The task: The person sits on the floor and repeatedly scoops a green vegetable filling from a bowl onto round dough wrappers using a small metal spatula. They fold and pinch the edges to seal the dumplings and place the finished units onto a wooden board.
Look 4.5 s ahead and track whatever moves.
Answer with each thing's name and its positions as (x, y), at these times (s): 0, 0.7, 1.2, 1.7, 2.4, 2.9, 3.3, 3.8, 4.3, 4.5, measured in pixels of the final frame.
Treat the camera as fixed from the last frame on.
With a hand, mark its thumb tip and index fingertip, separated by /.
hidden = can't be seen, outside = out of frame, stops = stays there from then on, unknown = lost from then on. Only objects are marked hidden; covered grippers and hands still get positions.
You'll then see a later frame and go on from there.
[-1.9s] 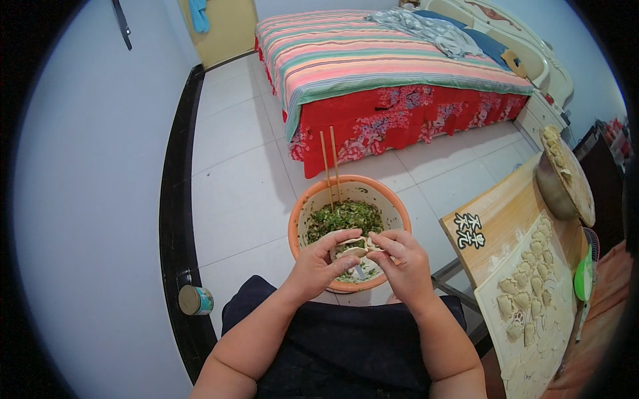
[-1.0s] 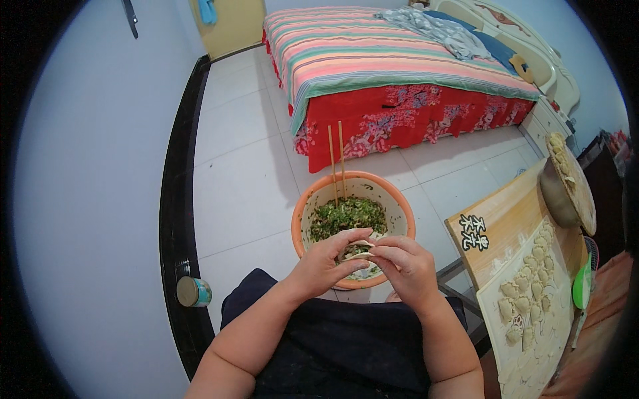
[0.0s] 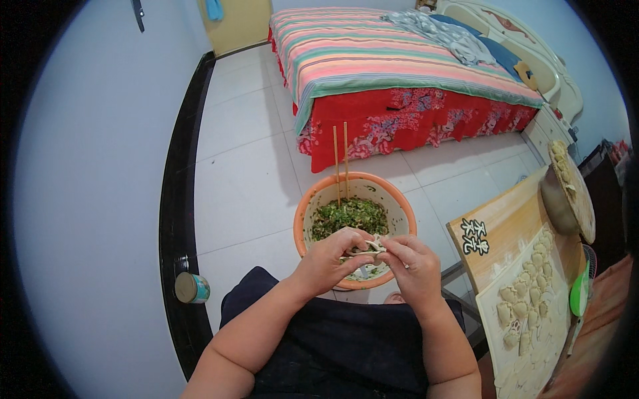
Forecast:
left hand: (367, 261)/(362, 248) (372, 260)/(375, 233) (372, 264)/(375, 231) (370, 260)/(374, 235) (369, 261)/(374, 235) (370, 257)/(377, 241) (366, 247)/(372, 232) (363, 247)/(369, 233) (368, 251)/(374, 234) (367, 250)/(374, 233)
right hand: (383, 253)/(385, 246) (378, 252)/(377, 239) (380, 251)/(379, 242) (381, 251)/(384, 245) (377, 253)/(380, 238) (377, 249)/(378, 230) (377, 247)/(378, 225) (375, 245)/(377, 224) (379, 246)/(382, 223) (379, 246)/(382, 222)

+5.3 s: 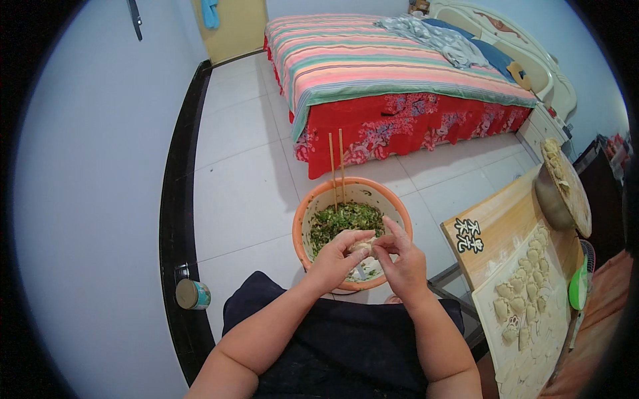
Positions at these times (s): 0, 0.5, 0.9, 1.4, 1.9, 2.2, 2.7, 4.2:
pleated dumpling: (362, 248) (363, 251) (362, 250) (362, 256) (425, 305) (532, 327) stops
dumpling dough wrapper: hidden hidden hidden hidden hidden hidden (548, 310) (367, 234)
left hand: (367, 254)/(371, 232) (370, 257)/(374, 235) (370, 254)/(372, 234) (346, 228)/(375, 236) (414, 267)/(427, 266) (427, 283)/(425, 270) (420, 278)/(420, 266) (357, 224)/(365, 223)
right hand: (376, 247)/(382, 220) (377, 246)/(383, 220) (377, 247)/(385, 221) (371, 256)/(382, 221) (419, 311)/(426, 291) (521, 329)/(530, 318) (543, 316)/(546, 309) (379, 232)/(379, 223)

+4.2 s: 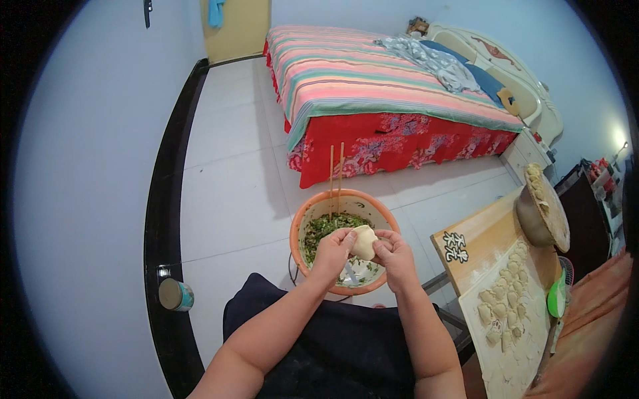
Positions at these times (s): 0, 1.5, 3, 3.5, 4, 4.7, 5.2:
dumpling dough wrapper: (363, 242) (315, 217) (305, 219) (308, 220) (309, 220) stops
small metal spatula: (350, 272) (342, 259) (352, 249) (333, 268) (335, 272) (352, 275) (368, 249)
left hand: (355, 232)/(361, 232) (308, 212)/(315, 207) (296, 214)/(304, 208) (299, 214)/(306, 208) stops
right hand: (375, 241)/(374, 233) (350, 271)/(340, 266) (368, 245)/(358, 248) (344, 272)/(341, 268) (348, 273)/(345, 273) (367, 270)/(364, 275) (397, 241)/(386, 245)

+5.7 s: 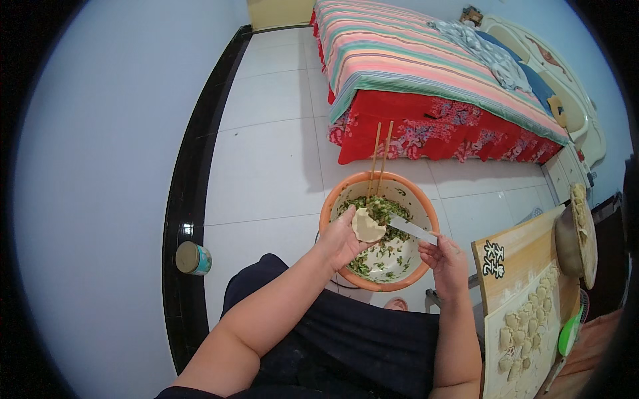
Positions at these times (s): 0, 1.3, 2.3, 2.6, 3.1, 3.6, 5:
dumpling dough wrapper: (367, 226) (371, 231) (372, 236) (370, 235) (369, 233) (369, 233) (384, 239)
small metal spatula: (411, 229) (403, 241) (407, 234) (405, 236) (406, 240) (402, 236) (412, 244)
left hand: (351, 206)/(371, 208) (353, 202)/(383, 219) (359, 204)/(385, 220) (358, 206)/(382, 218) (356, 206)/(377, 216) (357, 205)/(379, 216) (369, 214)/(393, 219)
right hand: (443, 236)/(429, 233) (435, 247)/(429, 242) (441, 246)/(434, 240) (438, 246)/(432, 241) (439, 246)/(432, 242) (433, 245)/(428, 240) (407, 254)/(405, 243)

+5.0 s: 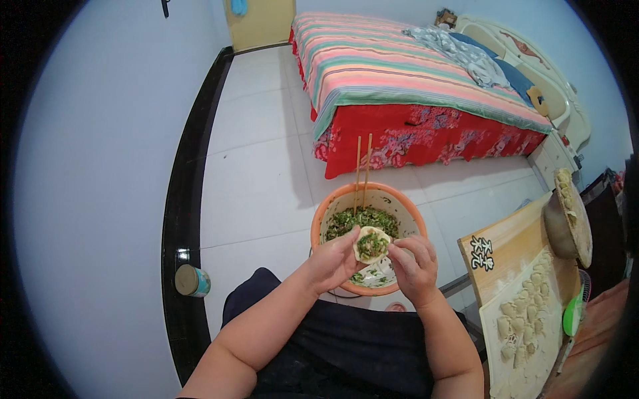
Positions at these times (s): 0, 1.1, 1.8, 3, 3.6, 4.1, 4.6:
dumpling dough wrapper: (371, 245) (385, 257) (387, 251) (386, 261) (386, 265) stops
left hand: (355, 224)/(378, 226) (389, 271)/(391, 238) (384, 258)/(385, 236) (384, 273)/(391, 259) (388, 275)/(388, 260) (389, 279)/(389, 266) (392, 276)/(396, 252)
right hand: (395, 257)/(390, 247) (397, 263)/(399, 257) (404, 259)/(406, 252) (399, 266)/(403, 258) (399, 270)/(402, 258) (402, 270)/(403, 257) (404, 269)/(408, 258)

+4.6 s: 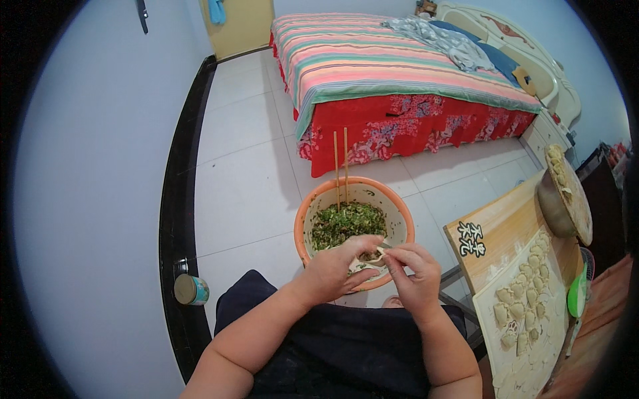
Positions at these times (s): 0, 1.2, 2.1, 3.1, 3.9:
left hand: (374, 270)/(375, 245) (374, 264)/(381, 240) (370, 263)/(377, 238) (368, 254)/(369, 232) (368, 253)/(375, 238)
right hand: (386, 261)/(389, 250) (383, 257)/(382, 246) (381, 256)/(385, 244) (378, 247)/(381, 224) (377, 249)/(376, 227)

